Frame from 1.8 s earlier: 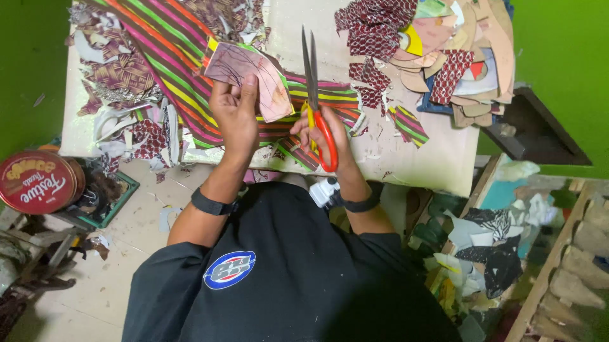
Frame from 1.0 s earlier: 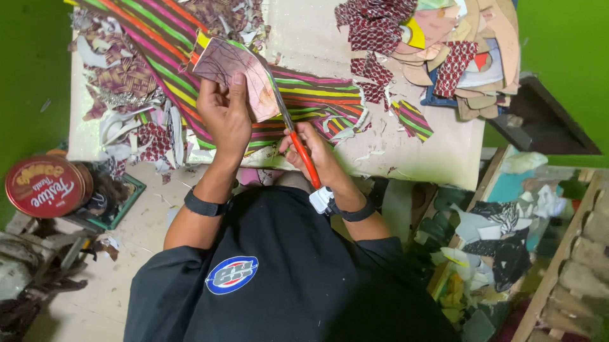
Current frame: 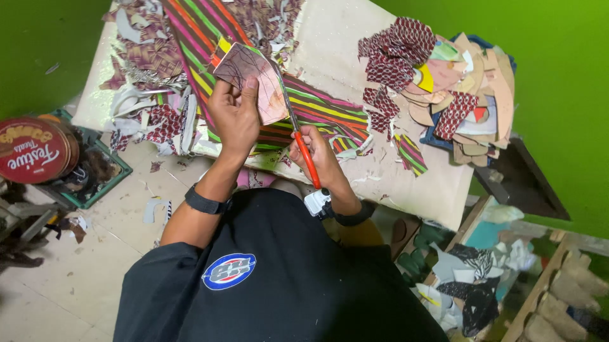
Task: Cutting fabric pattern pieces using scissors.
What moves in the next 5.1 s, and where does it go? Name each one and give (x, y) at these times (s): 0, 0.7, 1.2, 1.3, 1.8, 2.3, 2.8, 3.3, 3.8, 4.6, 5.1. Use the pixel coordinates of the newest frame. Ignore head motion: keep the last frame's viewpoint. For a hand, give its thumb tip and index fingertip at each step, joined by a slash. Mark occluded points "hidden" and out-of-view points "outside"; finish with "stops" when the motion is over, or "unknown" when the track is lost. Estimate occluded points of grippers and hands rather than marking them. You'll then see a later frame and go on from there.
red and yellow handled scissors: (296, 130) (289, 135) (289, 134) (288, 134) (288, 130) (289, 126) (287, 127) (286, 132) (285, 159) (294, 164) (295, 157)
pink pattern template with striped fabric piece: (253, 80) (249, 81) (247, 83) (245, 80) (245, 75) (244, 68) (243, 68) (247, 74) (263, 104) (277, 130) (280, 130)
left hand: (253, 80)/(250, 80) (249, 80)/(245, 80) (248, 78)/(247, 67) (246, 79)/(245, 70) (246, 74)/(243, 77) (244, 69)/(242, 71) (244, 68)/(243, 66) (249, 72)/(246, 68) (265, 103)/(267, 96) (273, 117)/(267, 122) (271, 114)/(266, 121)
right hand: (287, 152)/(295, 136) (282, 154)/(287, 145) (282, 157)/(284, 144) (292, 141)/(287, 141) (284, 146)/(285, 139) (296, 128)/(288, 135) (278, 158)/(286, 134) (292, 139)/(286, 144) (280, 174)/(280, 169) (278, 193)/(290, 174) (280, 182)/(291, 167)

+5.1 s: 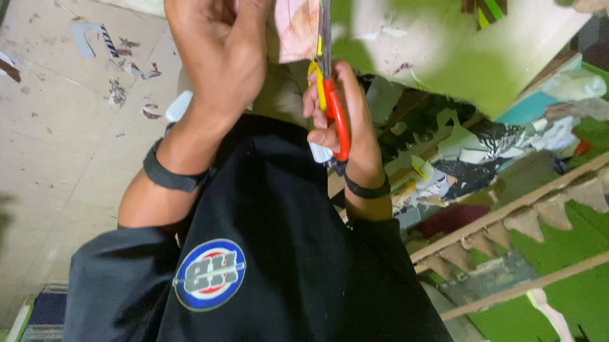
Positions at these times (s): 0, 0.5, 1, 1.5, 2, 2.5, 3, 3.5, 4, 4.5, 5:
red and yellow handled scissors: (325, 68) (323, 59) (334, 67) (343, 105) (337, 116) (332, 96) (334, 99) (343, 117) (345, 139) (345, 134) (349, 136)
pink pattern template with striped fabric piece: (293, 24) outside outside (293, 32) (284, 69) (302, 70) (304, 65) (297, 67) (290, 76) (284, 77) (292, 80)
left hand: outside/(258, 2) outside outside (298, 41)/(288, 22) (290, 80)/(278, 62) (309, 81)/(293, 66) (303, 73)/(292, 67) (300, 76)/(292, 62) (295, 86)/(293, 61) (291, 85)/(285, 58) (302, 86)/(300, 62)
right hand: (307, 139)/(317, 78) (307, 125)/(312, 68) (332, 145)/(321, 82) (359, 137)/(329, 114) (354, 150)/(323, 122) (366, 98)/(324, 114) (368, 107)/(322, 118) (375, 141)/(327, 127) (350, 229)/(330, 130) (340, 218)/(332, 133) (355, 225)/(330, 133)

